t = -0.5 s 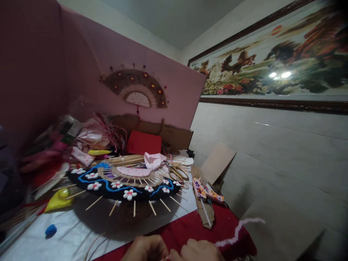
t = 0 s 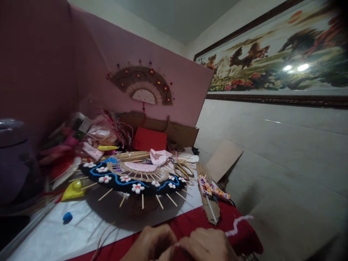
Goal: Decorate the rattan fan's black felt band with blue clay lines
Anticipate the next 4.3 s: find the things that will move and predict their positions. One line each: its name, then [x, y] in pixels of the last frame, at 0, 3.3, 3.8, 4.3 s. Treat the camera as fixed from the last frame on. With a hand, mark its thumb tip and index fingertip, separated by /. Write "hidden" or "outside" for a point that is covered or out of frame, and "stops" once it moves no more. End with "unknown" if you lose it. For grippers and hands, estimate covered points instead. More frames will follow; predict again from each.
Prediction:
pale pink pipe cleaner: [233, 231] [240, 235] [237, 229] [228, 242]
left hand: [183, 251]/[171, 256] [169, 241]/[168, 249] [162, 234]/[166, 239] [163, 233]/[166, 241]

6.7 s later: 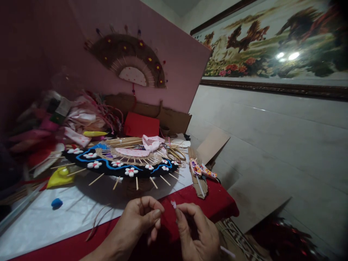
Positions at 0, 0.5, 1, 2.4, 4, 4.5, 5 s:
pale pink pipe cleaner: [174, 205] [169, 215] [220, 252] hidden hidden hidden [168, 218]
left hand: [165, 208]/[162, 212] [169, 207]/[170, 217] [169, 211]/[165, 220] [163, 229]/[171, 224] [162, 225]/[169, 228] [161, 227]/[160, 230] [168, 213]/[169, 220]
right hand: [181, 211]/[177, 212] [177, 218]/[172, 223] [173, 217]/[168, 224] [174, 216]/[168, 221] unknown

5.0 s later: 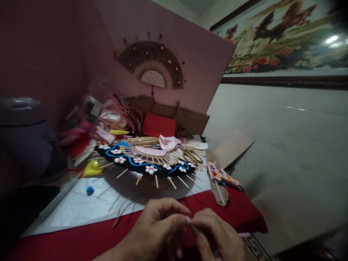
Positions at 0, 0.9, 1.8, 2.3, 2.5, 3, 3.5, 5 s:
pale pink pipe cleaner: [188, 220] [236, 221] [240, 223] [233, 219] [234, 222] [231, 217] [224, 214] [231, 231]
left hand: [188, 215]/[189, 222] [189, 213]/[184, 223] [191, 219]/[181, 231] [190, 217]/[187, 227] [189, 224]/[183, 232] [192, 222]/[184, 229] [190, 231]/[178, 238] [185, 209]/[177, 219]
right hand: [198, 223]/[192, 229] [195, 227]/[190, 232] [193, 226]/[188, 229] [199, 228]/[190, 230] [194, 230]/[187, 232] [193, 230]/[190, 235] [190, 235]/[187, 244] [187, 218]/[181, 223]

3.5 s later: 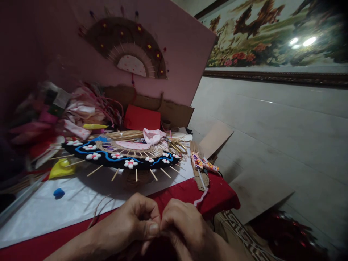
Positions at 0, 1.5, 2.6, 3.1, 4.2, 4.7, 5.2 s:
pale pink pipe cleaner: [200, 199] [205, 213] [155, 199] [160, 199] stops
left hand: [168, 220]/[157, 228] [163, 200]/[156, 210] [159, 201]/[160, 194] [160, 198]/[159, 196] [158, 199]/[157, 194] [160, 198]/[160, 198] [163, 200]/[158, 204]
right hand: [168, 224]/[165, 233] [166, 208]/[160, 214] [155, 193]/[159, 201] [157, 201]/[161, 207] [165, 206]/[158, 209] [167, 202]/[164, 206] [168, 217]/[158, 215]

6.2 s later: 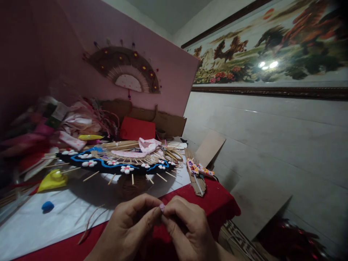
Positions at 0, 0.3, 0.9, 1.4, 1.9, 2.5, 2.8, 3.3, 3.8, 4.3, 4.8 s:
pale pink pipe cleaner: [162, 207] [159, 205] [163, 214] [159, 212] [160, 212] [160, 202] [160, 202] [158, 203] [164, 215] [164, 211] [162, 206]
left hand: [163, 209]/[164, 213] [162, 204]/[160, 214] [166, 209]/[159, 221] [163, 209]/[157, 215] [166, 214]/[159, 219] [161, 205]/[160, 209] [161, 203]/[158, 209] [161, 203]/[155, 212] [165, 212]/[159, 219] [166, 214]/[168, 210] [163, 207]/[165, 210]
right hand: [165, 216]/[162, 225] [168, 216]/[161, 223] [174, 209]/[166, 217] [164, 210]/[161, 218] [166, 208]/[164, 215] [163, 203]/[162, 210] [166, 208]/[160, 212] [161, 219]/[156, 227] [164, 213]/[165, 220] [167, 218]/[165, 231] [164, 209]/[160, 221]

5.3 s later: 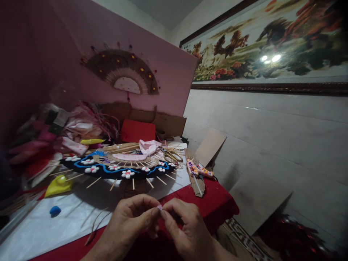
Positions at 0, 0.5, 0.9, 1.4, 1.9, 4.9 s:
pale pink pipe cleaner: [160, 207] [161, 212] [161, 216] [162, 213] [162, 213] [163, 202]
left hand: [164, 208]/[161, 211] [165, 214]/[159, 219] [163, 217]/[157, 218] [164, 214]/[165, 217] [162, 213]/[163, 216] [168, 199]/[157, 208]
right hand: [164, 212]/[160, 220] [166, 222]/[162, 227] [160, 208]/[164, 215] [160, 214]/[164, 224] [162, 212]/[163, 223] [165, 209]/[165, 212]

